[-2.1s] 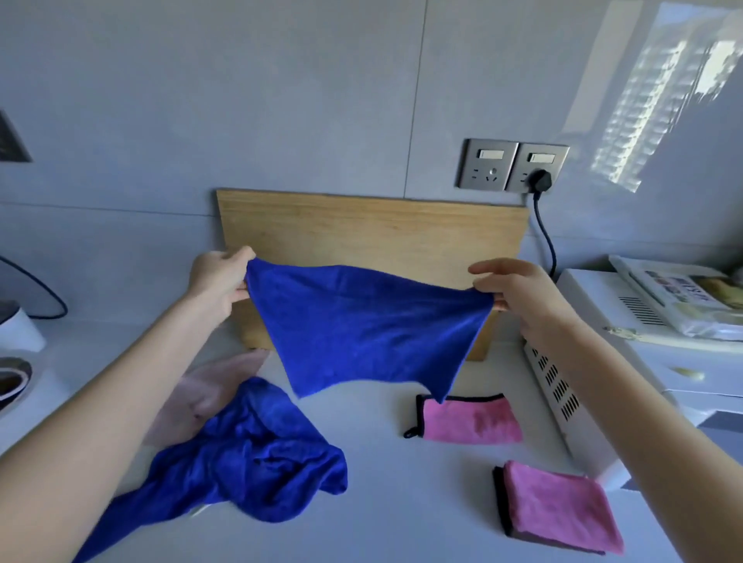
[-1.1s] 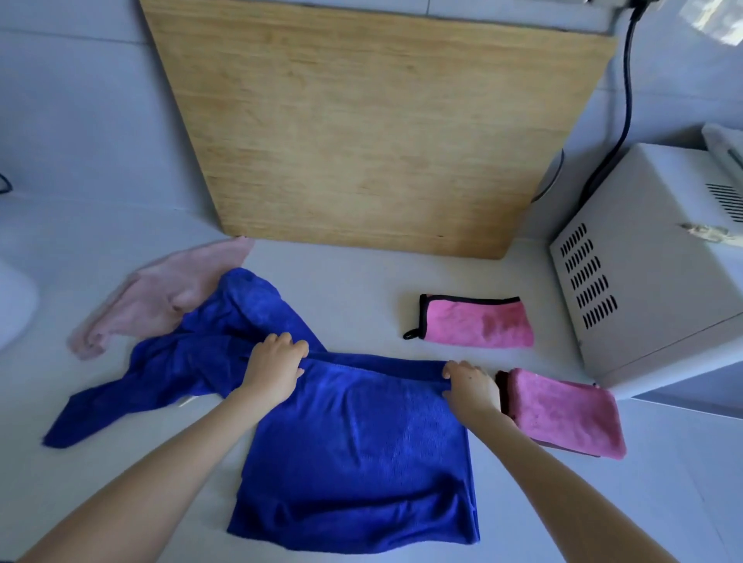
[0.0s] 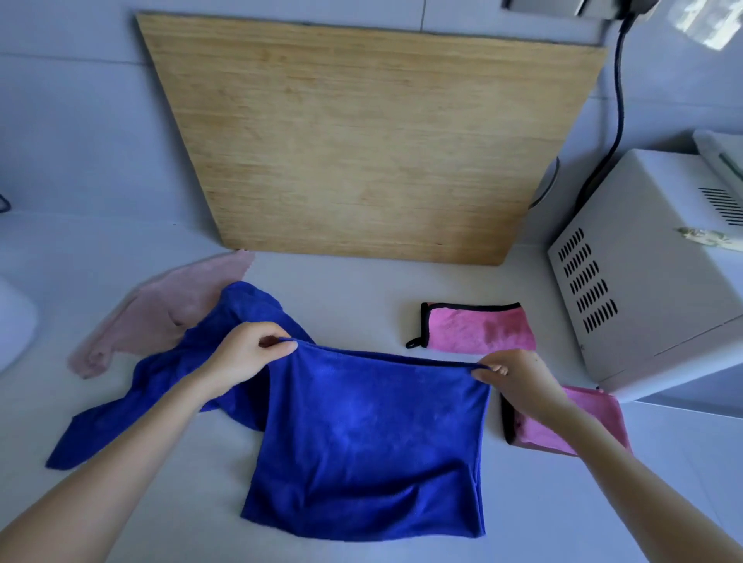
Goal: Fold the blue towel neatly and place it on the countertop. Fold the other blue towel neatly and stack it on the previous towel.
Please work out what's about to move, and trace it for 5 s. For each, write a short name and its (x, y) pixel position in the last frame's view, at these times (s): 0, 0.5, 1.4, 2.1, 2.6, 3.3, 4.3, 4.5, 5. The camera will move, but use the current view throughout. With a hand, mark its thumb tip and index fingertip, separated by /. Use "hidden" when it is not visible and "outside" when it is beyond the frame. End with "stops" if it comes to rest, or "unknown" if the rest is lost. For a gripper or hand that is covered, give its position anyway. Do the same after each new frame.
blue towel: (371, 441) (385, 351) (378, 488) (343, 487) (377, 494) (390, 487) (580, 416) (591, 412) (580, 415)
blue towel with white tag: (186, 366) (186, 366) (186, 366) (186, 366) (186, 366) (186, 366) (186, 366) (186, 366) (220, 363)
left hand: (294, 343)/(291, 351) (246, 284)/(251, 289) (282, 430)/(270, 434) (288, 443)/(271, 461) (358, 447)/(340, 454) (394, 432)/(382, 423) (538, 388)/(526, 388) (478, 378)/(472, 378) (261, 409)/(247, 370)
right hand: (473, 369)/(475, 375) (570, 317)/(563, 326) (480, 449)/(484, 442) (401, 469)/(399, 414) (412, 494)/(407, 450) (402, 505)/(420, 513) (601, 414)/(595, 403) (570, 421)/(557, 413) (332, 404)/(329, 366)

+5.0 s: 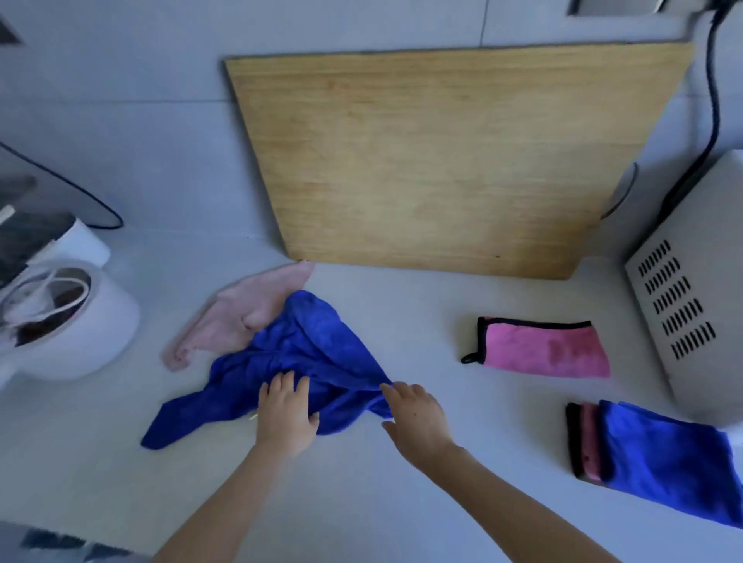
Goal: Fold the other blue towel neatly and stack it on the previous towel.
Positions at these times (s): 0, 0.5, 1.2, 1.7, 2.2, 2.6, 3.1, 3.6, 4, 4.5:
blue towel with white tag: (284, 366) (306, 387) (385, 424) (380, 421) (378, 386) (381, 386) (386, 365) (407, 295) (380, 239) (395, 416)
left hand: (318, 412)/(306, 374) (332, 430)/(321, 439) (344, 373)/(322, 377) (352, 351)/(339, 357) (312, 347)/(299, 348) (305, 345)/(299, 356) (291, 280)/(296, 293) (275, 208)/(273, 206) (204, 179)/(188, 182) (270, 463)/(257, 462)
right hand: (385, 414)/(383, 376) (410, 398)/(395, 397) (446, 403)/(458, 423) (445, 361)/(451, 364) (435, 271)/(426, 256) (417, 343)/(425, 346) (486, 340)/(466, 323) (552, 229)/(530, 213) (557, 234)/(532, 174) (518, 468)/(509, 473)

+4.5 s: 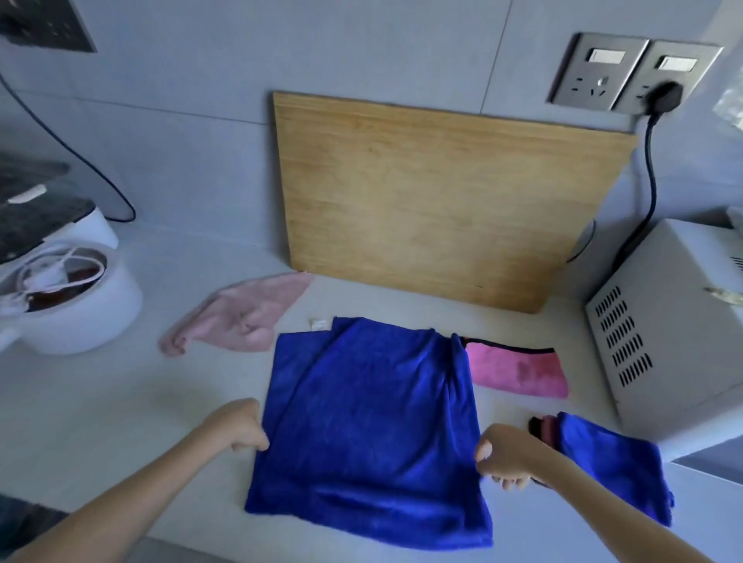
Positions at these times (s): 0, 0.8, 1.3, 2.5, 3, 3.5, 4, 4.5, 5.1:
blue towel with white tag: (371, 430) (378, 399) (370, 388) (366, 395) (417, 313) (428, 333) (393, 229) (366, 407) (364, 381)
left hand: (259, 445)/(249, 440) (342, 318)/(337, 321) (278, 345)/(281, 347) (292, 318)/(286, 324) (288, 268)/(281, 266) (305, 215)/(308, 220) (249, 165)/(252, 165) (249, 441)/(246, 450) (291, 334)/(275, 338)
right hand: (485, 464)/(477, 469) (456, 339)/(455, 336) (453, 345)/(448, 343) (439, 325)/(437, 325) (546, 235)/(535, 231) (568, 244)/(568, 239) (527, 204)/(523, 202) (498, 454)/(491, 452) (448, 337)/(438, 336)

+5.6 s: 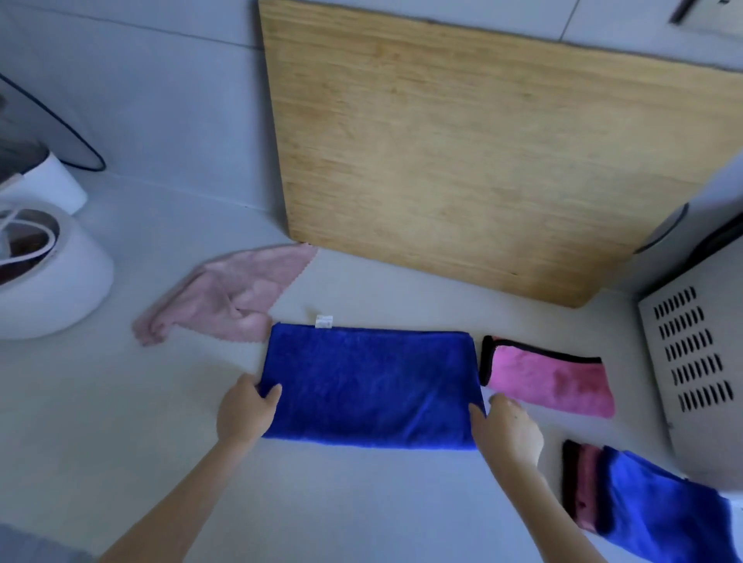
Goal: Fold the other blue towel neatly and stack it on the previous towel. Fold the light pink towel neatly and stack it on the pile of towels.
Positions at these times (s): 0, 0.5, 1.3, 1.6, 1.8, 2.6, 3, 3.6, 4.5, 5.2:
blue towel with white tag: (371, 387) (373, 453) (342, 462) (370, 470) (387, 467) (439, 453) (577, 364) (545, 364) (553, 373) (553, 373)
light pink towel: (226, 295) (226, 295) (226, 295) (226, 295) (226, 295) (226, 295) (226, 295) (226, 295) (265, 317) (371, 364)
left hand: (277, 385)/(262, 399) (272, 454)/(272, 448) (277, 446)/(283, 436) (345, 448)/(349, 436) (428, 469)/(423, 460) (411, 407)/(406, 401) (518, 356)/(517, 356) (503, 351)/(482, 357) (310, 322)/(323, 325) (356, 319)/(355, 317)
right hand: (477, 403)/(492, 404) (489, 506)/(495, 494) (355, 514)/(353, 437) (409, 493)/(395, 458) (462, 494)/(446, 490) (470, 502)/(487, 489) (623, 352)/(640, 342) (593, 357)/(609, 346) (358, 369)/(365, 322) (516, 353)/(506, 360)

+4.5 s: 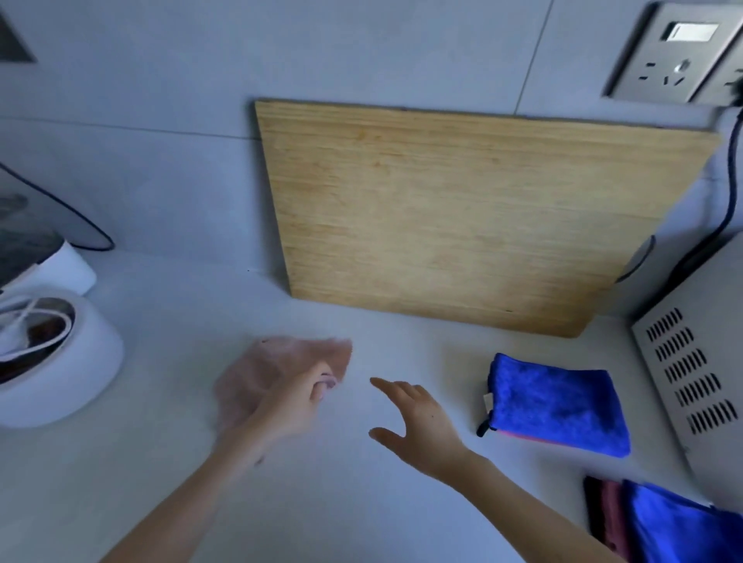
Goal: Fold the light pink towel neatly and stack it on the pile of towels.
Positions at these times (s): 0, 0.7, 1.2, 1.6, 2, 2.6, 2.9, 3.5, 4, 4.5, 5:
light pink towel: (273, 377) (383, 420) (365, 373) (366, 362) (386, 421) (387, 506) (385, 498) (363, 503) (352, 503) (389, 521) (394, 509)
left hand: (319, 380)/(331, 382) (365, 379)/(365, 378) (411, 344)/(401, 369) (284, 290)/(295, 294) (278, 465)/(289, 467) (303, 482)/(294, 494) (299, 475)/(290, 473) (316, 517)/(301, 531) (311, 514)/(311, 514) (415, 499)/(421, 495) (400, 462)/(382, 448)
right hand: (370, 424)/(373, 375) (518, 394)/(510, 403) (397, 367)/(405, 368) (469, 326)/(458, 322) (494, 484)/(486, 487) (458, 460)/(449, 461) (477, 466)/(477, 446) (425, 506)/(413, 452) (374, 546)/(370, 534) (436, 526)/outside (429, 538)/(443, 560)

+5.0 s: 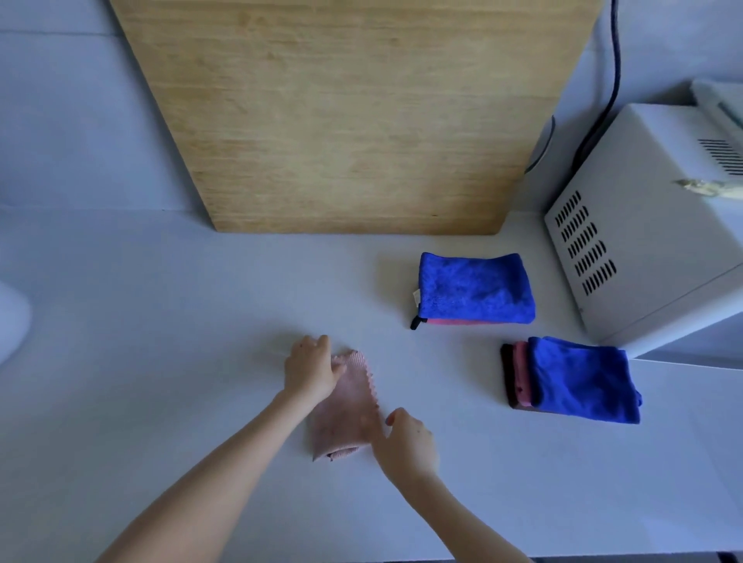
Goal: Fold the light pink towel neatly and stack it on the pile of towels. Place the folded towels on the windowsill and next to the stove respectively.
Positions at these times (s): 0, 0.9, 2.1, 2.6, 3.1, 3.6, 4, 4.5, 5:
blue towel: (584, 380) (584, 380) (604, 411) (694, 466) outside outside outside outside outside
light pink towel: (346, 406) (573, 356) (581, 377) (670, 425) outside outside outside outside outside
folded pink and dark brown towels: (515, 375) (515, 375) (510, 388) (565, 409) hidden hidden hidden outside outside
left hand: (342, 362)/(324, 354) (517, 336)/(528, 329) (545, 357)/(534, 375) (617, 383)/(611, 394) outside outside outside outside outside
right hand: (370, 415)/(385, 430) (619, 335)/(619, 329) (604, 391)/(608, 391) (707, 459)/(681, 445) outside outside outside outside outside

